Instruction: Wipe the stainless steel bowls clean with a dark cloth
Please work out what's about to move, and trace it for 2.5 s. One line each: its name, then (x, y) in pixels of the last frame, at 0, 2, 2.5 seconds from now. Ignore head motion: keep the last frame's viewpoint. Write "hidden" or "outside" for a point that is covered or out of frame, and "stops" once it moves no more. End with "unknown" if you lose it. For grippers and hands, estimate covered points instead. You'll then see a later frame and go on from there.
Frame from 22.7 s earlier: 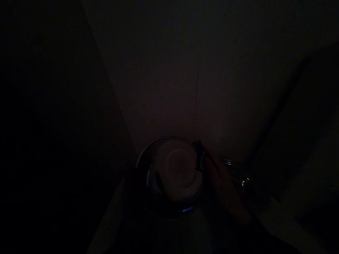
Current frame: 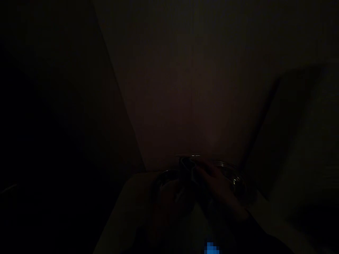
dark cloth: (192, 179) outside outside

